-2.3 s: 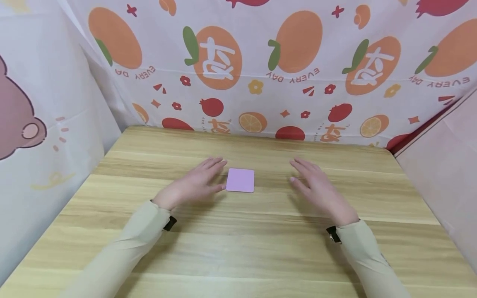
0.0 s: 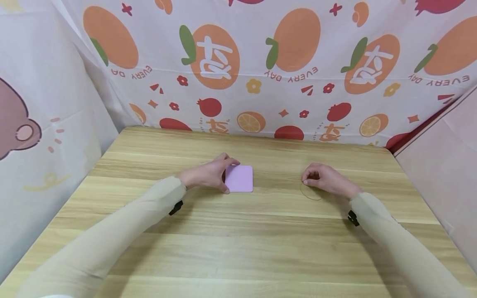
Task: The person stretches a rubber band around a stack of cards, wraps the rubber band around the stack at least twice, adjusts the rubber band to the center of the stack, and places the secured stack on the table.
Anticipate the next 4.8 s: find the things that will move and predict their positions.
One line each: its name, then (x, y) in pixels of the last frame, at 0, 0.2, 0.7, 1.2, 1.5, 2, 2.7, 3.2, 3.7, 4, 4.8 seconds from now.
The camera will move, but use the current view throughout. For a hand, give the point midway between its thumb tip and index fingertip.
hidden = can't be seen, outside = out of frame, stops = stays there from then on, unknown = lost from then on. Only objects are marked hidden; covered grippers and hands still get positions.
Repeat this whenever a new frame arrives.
stack of pink cards: (239, 178) (240, 178) (240, 180) (239, 181) (239, 180) (238, 178) (241, 175) (240, 172) (242, 169) (245, 171) (253, 173)
thin tan rubber band: (311, 190) (311, 190) (311, 190) (312, 189) (312, 187) (302, 177) (292, 176) (287, 170) (282, 163) (277, 162) (267, 164)
left hand: (221, 179) (222, 179) (223, 177) (223, 176) (223, 175) (221, 172) (223, 169) (223, 166) (225, 164) (228, 165) (236, 166)
right hand: (292, 183) (292, 183) (294, 182) (296, 182) (296, 179) (290, 173) (281, 170) (273, 164) (268, 159) (263, 160) (252, 162)

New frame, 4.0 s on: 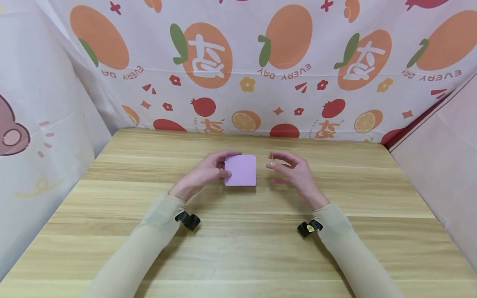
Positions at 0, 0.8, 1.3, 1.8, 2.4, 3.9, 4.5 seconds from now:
stack of pink cards: (240, 170) (247, 172) (250, 173) (253, 171) (251, 166) (231, 149) (235, 154)
thin tan rubber band: (272, 161) (262, 163) (261, 162) (263, 163) (262, 163) (240, 161) (246, 159)
left hand: (223, 164) (231, 166) (233, 166) (232, 168) (228, 170) (209, 154) (214, 158)
right hand: (258, 159) (247, 161) (246, 161) (248, 161) (249, 163) (224, 212) (239, 169)

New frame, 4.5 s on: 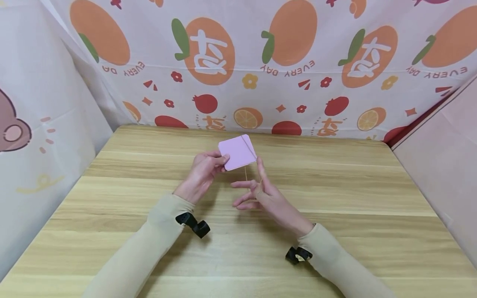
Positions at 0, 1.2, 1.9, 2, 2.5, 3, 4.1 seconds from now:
stack of pink cards: (237, 152) (245, 159) (250, 171) (251, 173) (256, 174) (257, 172) (248, 167)
thin tan rubber band: (248, 157) (254, 164) (260, 174) (264, 177) (267, 180) (268, 175) (258, 169)
left hand: (216, 156) (223, 162) (228, 171) (228, 173) (232, 176) (233, 172) (226, 168)
right hand: (241, 168) (249, 173) (250, 166) (251, 167) (249, 169) (255, 170) (254, 161)

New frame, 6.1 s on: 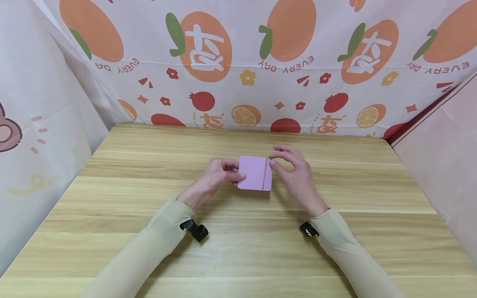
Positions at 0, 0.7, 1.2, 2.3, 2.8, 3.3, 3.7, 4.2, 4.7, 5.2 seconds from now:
stack of pink cards: (255, 173) (258, 177) (260, 181) (245, 160) (246, 160) (249, 159) (251, 161) (250, 161) (256, 170) (258, 177)
thin tan rubber band: (265, 174) (267, 179) (268, 183) (252, 160) (254, 160) (256, 158) (257, 161) (256, 161) (262, 171) (263, 178)
left hand: (233, 174) (236, 179) (238, 182) (223, 161) (223, 161) (227, 160) (228, 163) (228, 164) (233, 172) (236, 178)
right hand: (258, 159) (257, 163) (255, 167) (247, 169) (243, 176) (243, 175) (242, 179) (247, 171) (256, 158) (254, 162)

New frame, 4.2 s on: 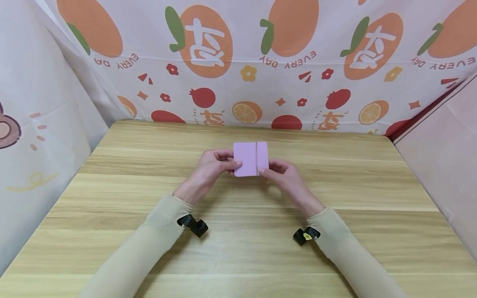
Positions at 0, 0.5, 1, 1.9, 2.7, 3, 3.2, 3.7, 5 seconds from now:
stack of pink cards: (250, 158) (257, 168) (259, 174) (263, 175) (251, 157) (249, 156) (250, 158) (254, 160) (260, 173)
thin tan rubber band: (257, 158) (263, 169) (264, 176) (268, 177) (255, 157) (254, 156) (254, 158) (257, 160) (263, 175)
left hand: (229, 161) (234, 169) (237, 175) (241, 176) (229, 160) (227, 158) (228, 160) (232, 162) (238, 175)
right hand: (248, 168) (257, 155) (255, 159) (251, 158) (247, 167) (245, 171) (242, 173) (243, 179) (255, 158)

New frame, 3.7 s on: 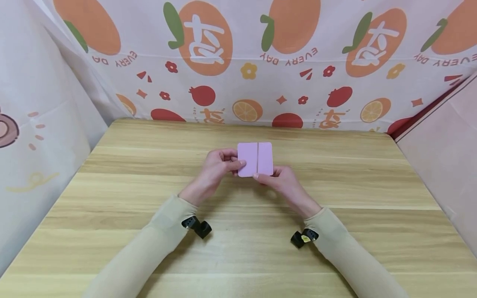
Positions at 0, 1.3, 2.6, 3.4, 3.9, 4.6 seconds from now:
stack of pink cards: (255, 159) (261, 172) (262, 177) (254, 164) stops
thin tan rubber band: (258, 159) (264, 174) (264, 177) (255, 164) stops
left hand: (233, 161) (239, 174) (239, 178) (232, 166) (232, 158) (234, 170)
right hand: (244, 178) (256, 157) (256, 157) (250, 169) (252, 171) (252, 173)

